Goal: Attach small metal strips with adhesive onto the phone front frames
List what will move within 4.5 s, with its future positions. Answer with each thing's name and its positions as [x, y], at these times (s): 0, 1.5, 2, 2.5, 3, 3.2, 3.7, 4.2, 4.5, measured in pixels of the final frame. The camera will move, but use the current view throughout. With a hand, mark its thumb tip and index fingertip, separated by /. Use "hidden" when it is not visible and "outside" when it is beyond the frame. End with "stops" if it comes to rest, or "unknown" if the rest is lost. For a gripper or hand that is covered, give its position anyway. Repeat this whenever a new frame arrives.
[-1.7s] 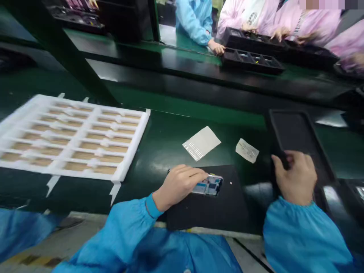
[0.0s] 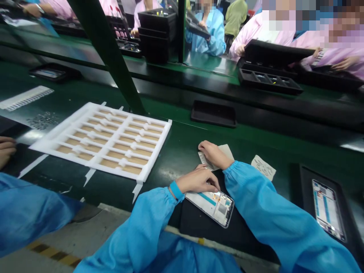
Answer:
phone front frame with blue strips: [209, 204] [218, 193] [212, 195] [210, 194] [213, 194] [213, 195] stops
left hand: [219, 191]/[220, 193] [213, 195]/[219, 184] [209, 196]/[213, 193] [206, 199]/[213, 197] stops
right hand: [202, 148]/[199, 151] [234, 195]/[230, 184] [228, 197]/[208, 187] [224, 204]/[211, 189] [223, 206]/[213, 198] [221, 201]/[216, 196] [220, 202]/[214, 197] [222, 204]/[210, 195] [219, 205]/[211, 195]

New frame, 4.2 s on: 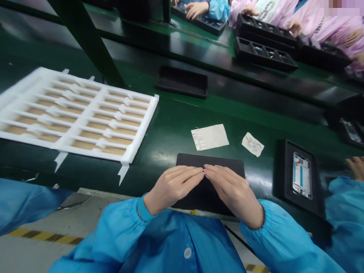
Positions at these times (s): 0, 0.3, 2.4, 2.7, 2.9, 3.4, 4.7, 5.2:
phone front frame with blue strips: [204, 173] [203, 174] [38, 109] stops
phone front frame with blue strips: [302, 175] [302, 175] [306, 173] [275, 175] [220, 180] [201, 175] stops
shallow black tray: [303, 177] [303, 177] [303, 177] [303, 177] [303, 177] hidden [218, 77] [218, 77]
right hand: [213, 179]/[202, 172] [210, 181]/[202, 172] [302, 177]/[324, 181] unknown

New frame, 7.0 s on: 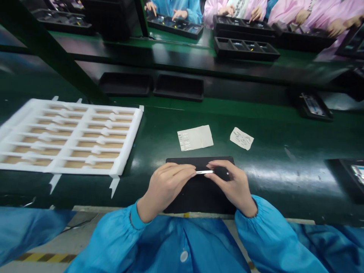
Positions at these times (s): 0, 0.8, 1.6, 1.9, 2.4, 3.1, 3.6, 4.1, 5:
phone front frame with blue strips: [196, 173] [199, 173] [183, 172] [181, 172] [180, 177] [187, 167] [192, 175] [185, 179] [184, 180]
left hand: [191, 174]/[195, 173] [192, 174]/[197, 173] [188, 160]/[193, 160] [186, 161]/[190, 160] [186, 165]/[189, 164] [181, 166]/[189, 164] [180, 180]/[194, 175] [178, 182]/[184, 180] [177, 181]/[184, 179]
right hand: [206, 174]/[208, 164] [212, 175]/[202, 173] [186, 131]/[183, 133] [178, 132]/[178, 135] [180, 131]/[178, 135] [224, 175]/[220, 172] [225, 177]/[225, 177] [195, 177]/[195, 174] [197, 185]/[183, 178]

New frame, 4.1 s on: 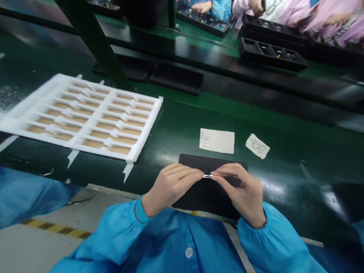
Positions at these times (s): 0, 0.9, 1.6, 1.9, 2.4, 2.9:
phone front frame with blue strips: [205, 176] [203, 177] [204, 180] [112, 143] [43, 108] [58, 112]
left hand: [197, 178]/[203, 177] [196, 177]/[203, 176] [194, 180]/[204, 174] [103, 137]/[114, 135] [35, 107]/[36, 103] [56, 103]/[51, 93]
right hand: [214, 176]/[216, 173] [213, 185]/[204, 175] [214, 184]/[224, 161] [244, 175]/[251, 160] [247, 173]/[247, 165] [242, 171]/[240, 165]

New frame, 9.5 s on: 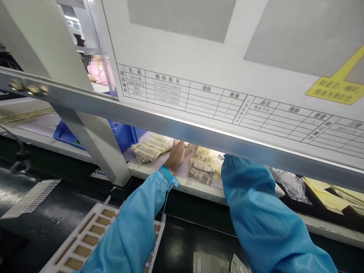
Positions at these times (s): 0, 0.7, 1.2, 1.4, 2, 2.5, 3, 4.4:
stack of yellow sheets with dark strips: hidden hidden hidden [193, 151] [182, 214] outside outside outside
torn yellow sheet with silver strips: hidden hidden [235, 199] [248, 249] outside outside outside outside

